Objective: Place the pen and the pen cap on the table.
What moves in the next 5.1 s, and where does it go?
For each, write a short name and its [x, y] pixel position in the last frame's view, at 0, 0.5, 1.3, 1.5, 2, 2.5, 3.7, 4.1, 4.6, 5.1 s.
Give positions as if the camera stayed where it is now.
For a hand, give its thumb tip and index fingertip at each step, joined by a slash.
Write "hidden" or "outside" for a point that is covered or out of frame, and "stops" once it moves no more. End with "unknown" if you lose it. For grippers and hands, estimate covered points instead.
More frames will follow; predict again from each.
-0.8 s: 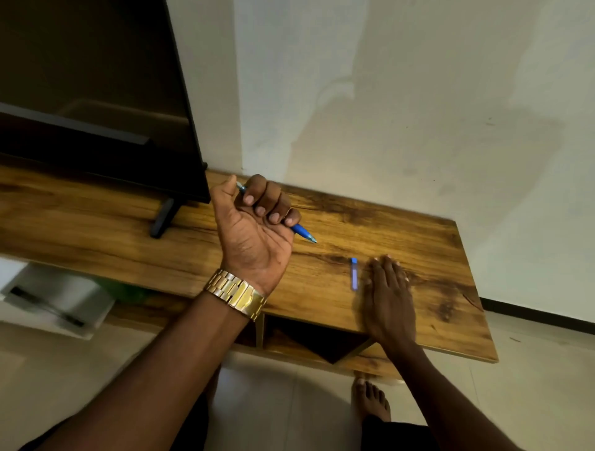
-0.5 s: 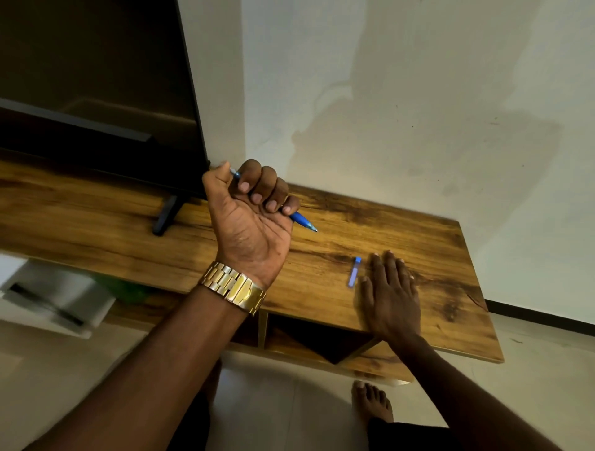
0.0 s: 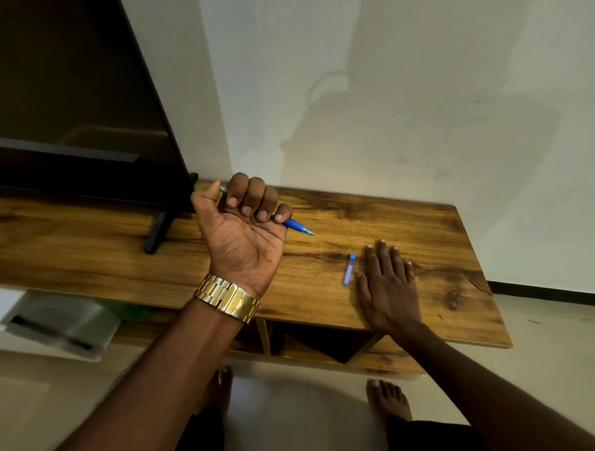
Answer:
blue mechanical pen: [267, 212] [290, 218] [289, 239] [290, 242] [276, 236] [280, 236] [287, 241] [277, 235] stops
left hand: [222, 182]/[236, 205] [257, 178]/[260, 206] [259, 190]/[260, 224] [256, 191]/[256, 226] [238, 191]/[240, 225] [238, 189]/[243, 224] [256, 180]/[256, 223] [236, 181]/[248, 224] [232, 186]/[244, 225] [228, 188]/[242, 224]

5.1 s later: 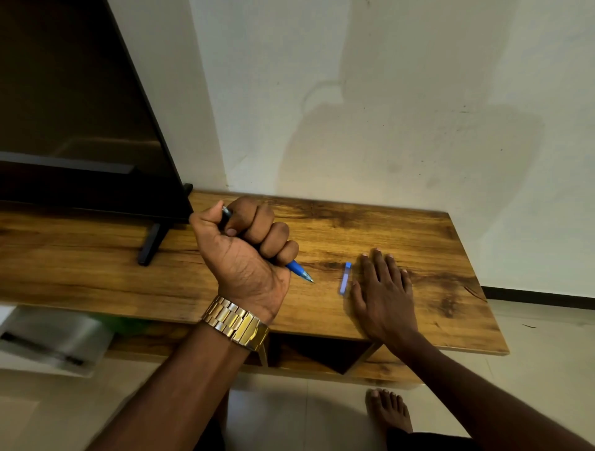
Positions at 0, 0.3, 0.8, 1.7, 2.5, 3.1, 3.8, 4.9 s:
blue mechanical pen: [268, 245] [267, 245] [271, 246] [267, 248] [266, 246] [273, 254] [282, 257] [300, 283]
left hand: [222, 200]/[236, 236] [223, 201]/[236, 236] [226, 201]/[236, 237] [225, 205]/[235, 239] [226, 199]/[230, 233] [236, 206]/[239, 235] [247, 208]/[251, 240] [310, 257]/[304, 256]
right hand: [355, 281]/[367, 255] [355, 281]/[366, 254] [355, 281]/[366, 254] [356, 281]/[367, 255] [375, 289]/[366, 281] [328, 308]/[350, 315] [326, 299]/[346, 308] [365, 269]/[376, 245]

